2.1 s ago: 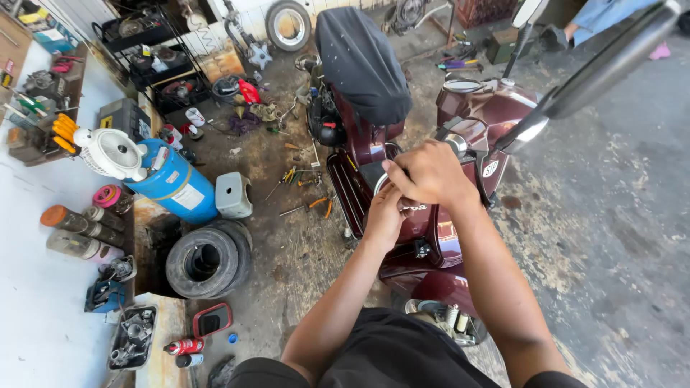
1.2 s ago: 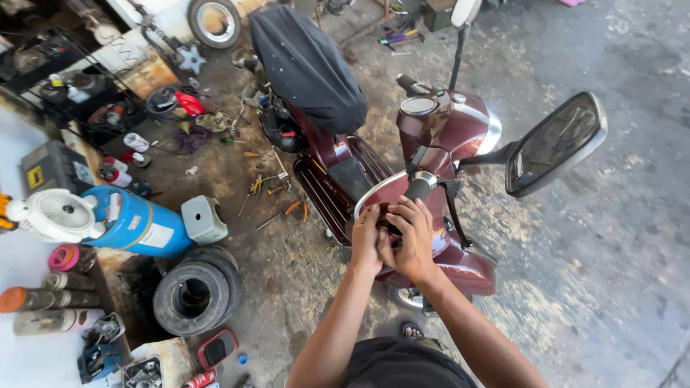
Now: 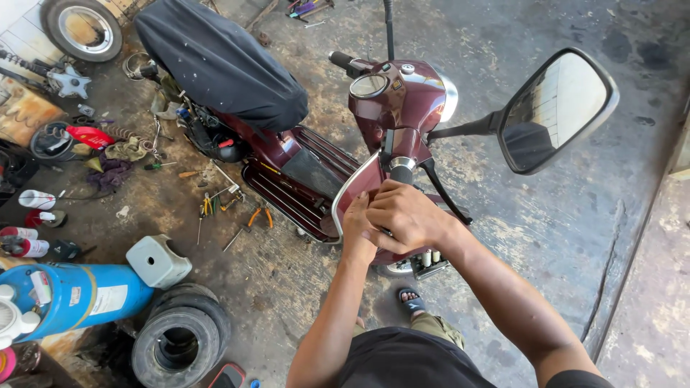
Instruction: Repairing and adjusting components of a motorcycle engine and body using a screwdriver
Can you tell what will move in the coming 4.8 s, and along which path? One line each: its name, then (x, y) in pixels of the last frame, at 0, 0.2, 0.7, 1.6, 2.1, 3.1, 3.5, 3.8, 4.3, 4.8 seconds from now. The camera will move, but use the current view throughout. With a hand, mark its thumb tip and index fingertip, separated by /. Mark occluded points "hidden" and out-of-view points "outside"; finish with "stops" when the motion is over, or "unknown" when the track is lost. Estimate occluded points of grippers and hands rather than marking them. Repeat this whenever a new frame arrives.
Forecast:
black throttle grip: (400, 185) (396, 183) (398, 187) (396, 180) (394, 182) (390, 186) (392, 187) (428, 200) (428, 200) hidden
left hand: (360, 197)/(369, 189) (383, 205)/(377, 186) (367, 196)/(380, 194) (370, 198)/(381, 195) (370, 195)/(382, 195) (371, 201)/(380, 201) (375, 206)/(387, 205) (379, 217)/(391, 213) (310, 271)/(321, 236) (183, 232)/(222, 216)
right hand: (363, 231)/(386, 229) (368, 241)/(365, 217) (382, 235)/(384, 211) (368, 232)/(378, 220) (377, 223)/(377, 206) (366, 243)/(375, 225) (378, 236)/(377, 214) (379, 281)/(374, 254) (328, 300)/(302, 272) (195, 233)/(189, 215)

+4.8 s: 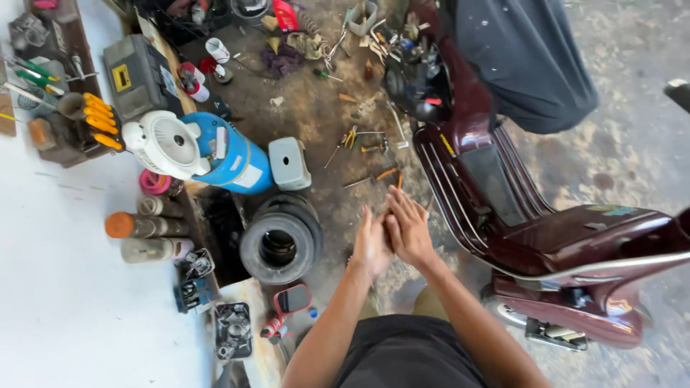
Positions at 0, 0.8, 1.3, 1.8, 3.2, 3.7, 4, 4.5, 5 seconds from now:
left hand: (365, 204)/(399, 200) (322, 123)/(333, 125) (325, 114)/(335, 113) (304, 117)/(315, 113) (299, 105)/(310, 102) (291, 101)/(301, 98) (272, 100)/(280, 95) (210, 96)/(216, 89) (149, 121)/(153, 116)
right hand: (388, 217)/(385, 194) (353, 107)/(346, 105) (337, 78)/(330, 80) (307, 68)/(301, 73) (300, 70)/(294, 73) (288, 66)/(283, 71) (273, 69)/(266, 74) (192, 57)/(187, 61) (126, 93)/(121, 94)

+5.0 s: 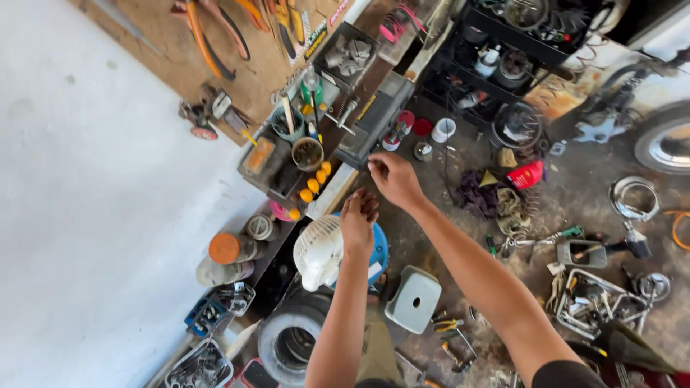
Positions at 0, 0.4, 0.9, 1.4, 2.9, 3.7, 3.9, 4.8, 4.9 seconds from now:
left hand: (356, 194)/(364, 189) (343, 193)/(352, 188) (341, 197)/(349, 191) (338, 197)/(347, 192) (613, 355)/(624, 360) outside outside (604, 380)/outside (613, 381)/outside
right hand: (373, 163)/(369, 159) (343, 140)/(342, 142) (324, 144)/(335, 148) (328, 144)/(337, 147) outside/(627, 386) outside outside outside outside

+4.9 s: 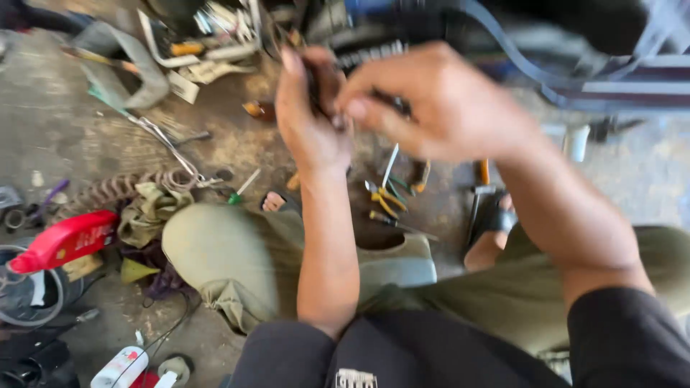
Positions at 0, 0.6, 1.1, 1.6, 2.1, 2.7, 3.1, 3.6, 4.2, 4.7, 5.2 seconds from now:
green and black screwdriver: (237, 196) (237, 196) (237, 196) (237, 196) (237, 196) (217, 206) (225, 198) (200, 171) (544, 76) (504, 86) (492, 42)
left hand: (283, 64)/(327, 60) (354, 125)/(356, 109) (304, 154)/(310, 141) (233, 209)/(244, 196) (77, 205)/(112, 208) (225, 217)/(211, 199) (228, 206)/(224, 194) (198, 184)/(178, 146) (413, 160)/(399, 142) (412, 145)/(383, 140) (381, 110)/(355, 108)
right hand: (354, 112)/(348, 108) (373, 155)/(371, 148) (284, 198)/(273, 195) (223, 245)/(212, 243) (96, 236)/(68, 225) (216, 187)/(212, 184) (235, 196)/(217, 179) (238, 177)/(222, 135) (539, 177)/(571, 109) (504, 188)/(499, 130) (491, 158)/(486, 90)

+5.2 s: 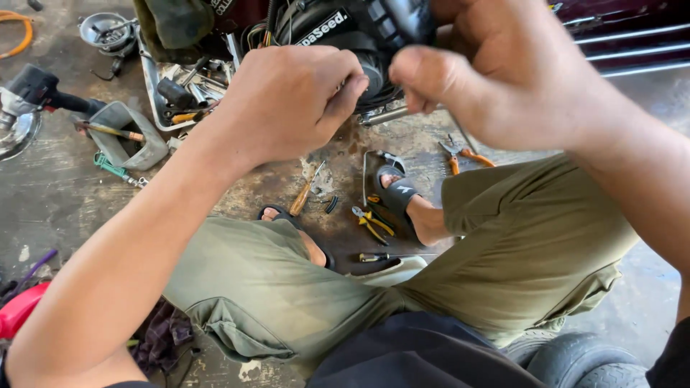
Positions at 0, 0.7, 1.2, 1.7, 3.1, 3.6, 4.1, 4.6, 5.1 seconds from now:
green and black screwdriver: (415, 43) outside outside outside outside outside outside outside outside
left hand: (356, 82)/(340, 87) outside outside outside outside (374, 26)/outside (330, 196)/(333, 195) (341, 212)/(338, 216) (385, 75)/(393, 82)
right hand: (414, 69)/(402, 34) outside outside outside outside outside outside outside outside

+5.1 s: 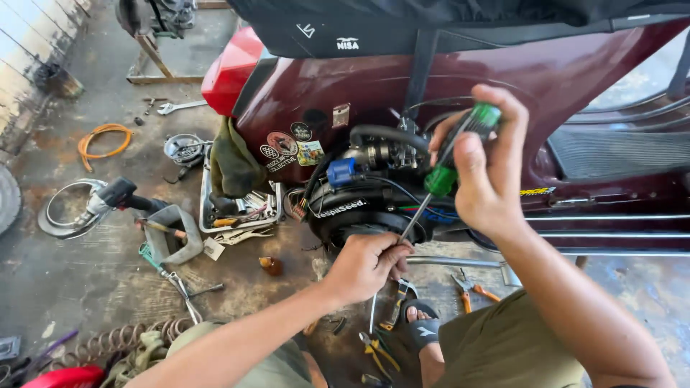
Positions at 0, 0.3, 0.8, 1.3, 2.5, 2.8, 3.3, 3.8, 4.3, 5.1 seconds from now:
green and black screwdriver: (451, 167) (511, 24) (382, 13) (393, 35) (390, 29) (386, 14) (388, 4) (393, 4) (398, 3) (396, 26)
left hand: (400, 250)/(407, 256) (378, 152)/(371, 163) (380, 127)/(384, 105) (380, 127)/(389, 107) (379, 128)/(389, 107) (380, 131)/(390, 106) (388, 132)/(392, 121) (397, 131)/(394, 122) (394, 134)/(394, 123) (395, 135)/(391, 130)
right hand: (463, 133)/(479, 91) outside (366, 11)/outside (371, 46)/outside (362, 41)/outside (368, 4)/outside outside outside outside (376, 6)/outside

